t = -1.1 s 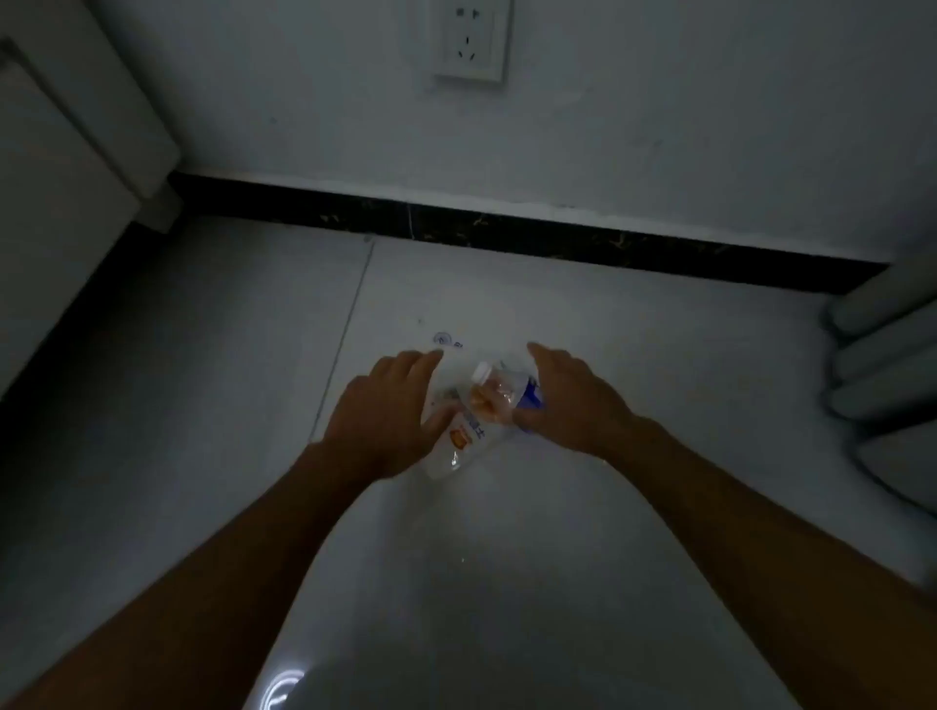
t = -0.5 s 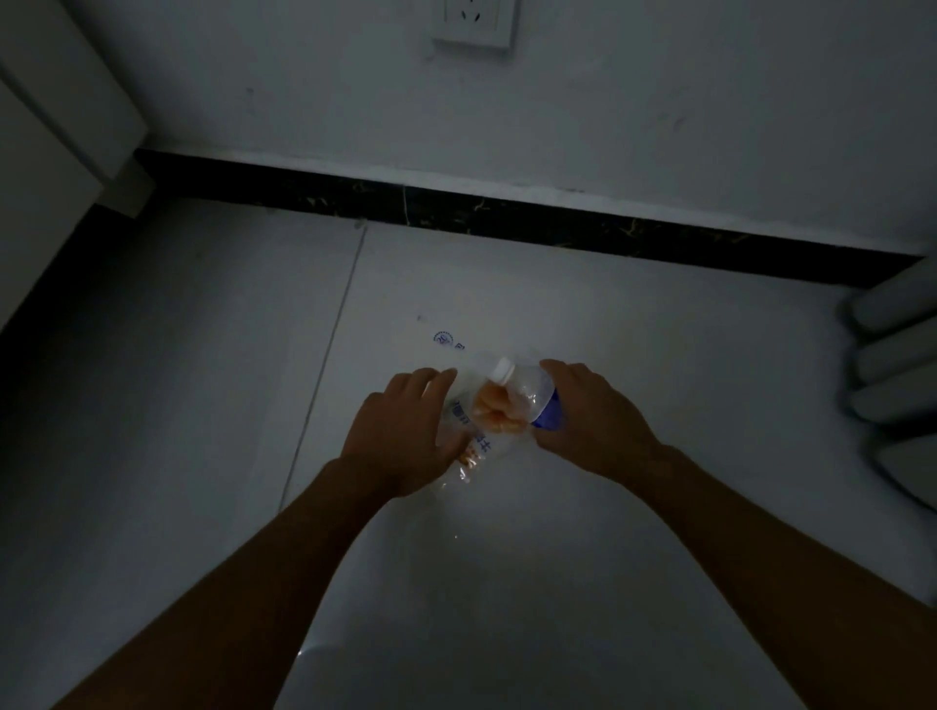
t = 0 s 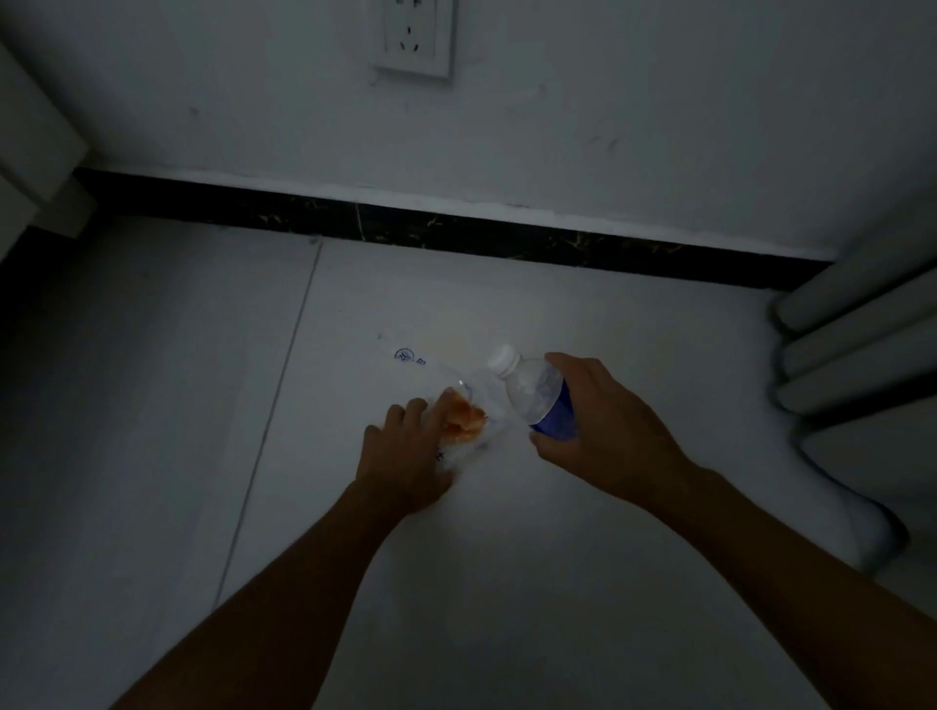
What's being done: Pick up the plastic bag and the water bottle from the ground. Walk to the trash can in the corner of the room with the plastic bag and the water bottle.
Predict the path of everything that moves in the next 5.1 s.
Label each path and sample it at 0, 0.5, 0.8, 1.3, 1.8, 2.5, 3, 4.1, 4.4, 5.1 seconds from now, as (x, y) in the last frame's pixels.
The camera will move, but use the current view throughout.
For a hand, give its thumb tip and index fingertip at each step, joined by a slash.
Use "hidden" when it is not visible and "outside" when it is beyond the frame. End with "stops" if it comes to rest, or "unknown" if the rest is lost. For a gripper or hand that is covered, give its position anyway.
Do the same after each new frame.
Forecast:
clear plastic bag with orange print: (454, 427) (444, 368) (455, 228) hidden hidden hidden hidden hidden hidden hidden
water bottle with blue label: (550, 407) (573, 363) (668, 227) hidden hidden hidden hidden hidden hidden hidden
left hand: (465, 465)/(447, 387) (451, 406)/(438, 317) (454, 308)/(434, 192) unknown
right hand: (529, 436)/(546, 355) (541, 398)/(569, 299) (609, 291)/(654, 145) unknown

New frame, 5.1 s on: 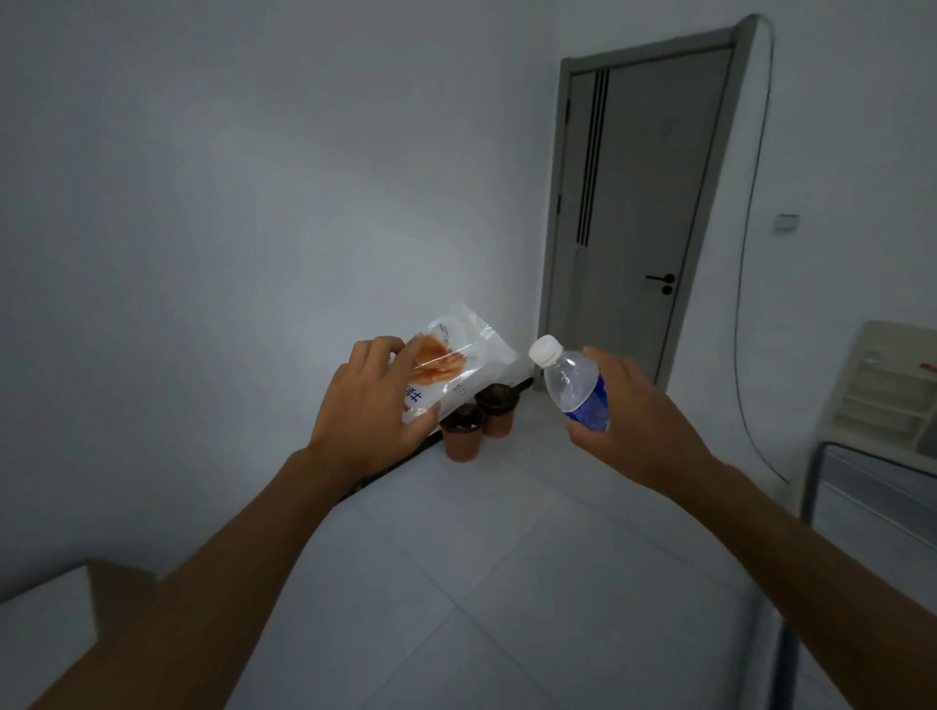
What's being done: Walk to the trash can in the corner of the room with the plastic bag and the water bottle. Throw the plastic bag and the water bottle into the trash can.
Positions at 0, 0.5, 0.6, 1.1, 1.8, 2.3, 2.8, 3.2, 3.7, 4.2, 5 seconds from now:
clear plastic bag with orange print: (442, 366) (449, 283) (457, 276) (491, 253) (483, 231) (470, 230) (466, 235) (465, 237) (465, 263) (461, 314) (472, 384)
water bottle with blue label: (586, 400) (533, 300) (534, 290) (545, 259) (518, 238) (500, 232) (495, 234) (494, 236) (490, 258) (489, 307) (496, 373)
left hand: (437, 408)/(420, 340) (444, 306)/(436, 272) (454, 298)/(447, 266) (490, 265)/(482, 246) (484, 240)/(476, 227) (473, 238)/(462, 227) (473, 241)/(458, 231) (472, 243)/(457, 234) (471, 269)/(457, 261) (468, 319)/(454, 313) (473, 380)/(455, 380)
right hand: (567, 426)/(581, 356) (521, 315)/(535, 274) (523, 304)/(535, 266) (538, 267)/(545, 246) (512, 244)/(516, 228) (497, 238)/(496, 224) (495, 240)/(491, 226) (493, 242)/(490, 229) (490, 264)/(486, 250) (489, 313)/(483, 301) (494, 370)/(488, 357)

